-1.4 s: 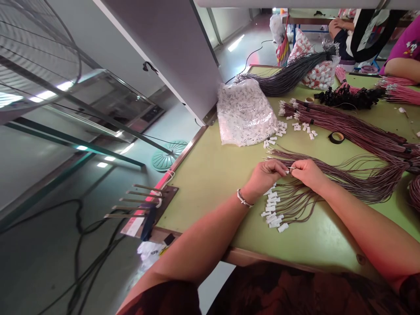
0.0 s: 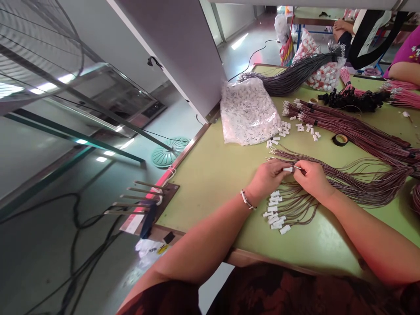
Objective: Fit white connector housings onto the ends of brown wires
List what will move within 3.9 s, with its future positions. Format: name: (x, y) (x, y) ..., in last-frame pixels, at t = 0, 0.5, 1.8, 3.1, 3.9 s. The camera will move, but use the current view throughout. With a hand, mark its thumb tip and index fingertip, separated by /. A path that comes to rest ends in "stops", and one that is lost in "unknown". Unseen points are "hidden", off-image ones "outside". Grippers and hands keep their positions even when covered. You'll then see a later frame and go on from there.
left hand: (290, 172)/(294, 170) (293, 172)/(293, 172) (289, 173)/(290, 172) (292, 172)/(291, 176) (270, 144)/(270, 140)
right hand: (296, 171)/(293, 173) (298, 171)/(294, 175) (296, 172)/(295, 174) (294, 175)/(294, 176) (302, 165)/(293, 160)

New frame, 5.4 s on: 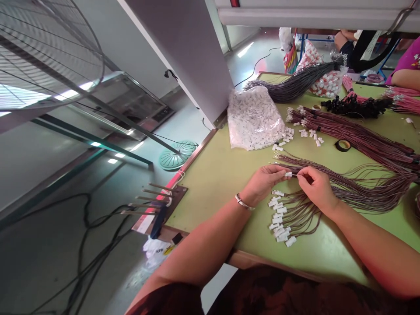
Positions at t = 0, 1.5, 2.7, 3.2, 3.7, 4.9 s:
left hand: (288, 173)/(289, 172) (294, 179)/(292, 171) (293, 182)/(290, 183) (290, 183)/(291, 185) unknown
right hand: (300, 177)/(298, 179) (299, 179)/(296, 180) (297, 182)/(296, 184) (296, 183)/(297, 185) (292, 176)/(290, 173) (295, 180)/(297, 177)

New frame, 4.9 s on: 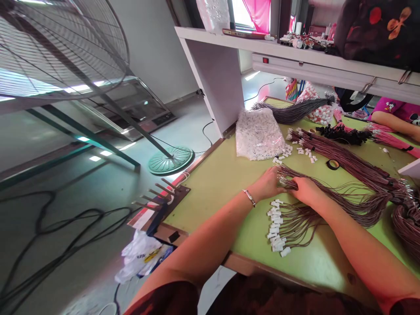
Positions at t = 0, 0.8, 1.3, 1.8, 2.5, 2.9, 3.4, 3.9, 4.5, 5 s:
bundle of brown wires: (341, 200) (338, 200) (334, 196) (334, 196) (338, 200) stops
left hand: (287, 192)/(288, 180) (272, 176)/(276, 175) unknown
right hand: (290, 190)/(292, 189) (289, 189)/(287, 189) (293, 185)/(288, 180) (290, 183)/(286, 181) (293, 179)/(293, 181) (293, 179)/(294, 182) (293, 177)/(293, 180) (292, 181)/(293, 184) stops

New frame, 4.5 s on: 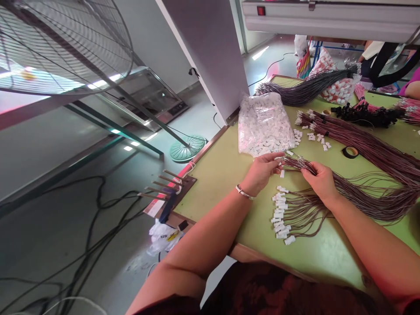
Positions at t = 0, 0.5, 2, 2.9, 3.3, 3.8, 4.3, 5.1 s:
white connector housing: (291, 169) (291, 170) (293, 195) hidden hidden hidden hidden hidden
left hand: (284, 160)/(285, 155) (293, 172)/(292, 170) (295, 199)/(294, 197) (288, 171)/(288, 170) (290, 172)/(289, 168) (294, 175)/(293, 170) (294, 176)/(293, 171) (297, 178)/(294, 176)
right hand: (303, 170)/(307, 176) (302, 172)/(304, 177) (301, 171)/(302, 177) (300, 173)/(306, 178) (302, 175)/(305, 179) (304, 174)/(306, 178) (303, 178)/(305, 180) (302, 179)/(302, 180)

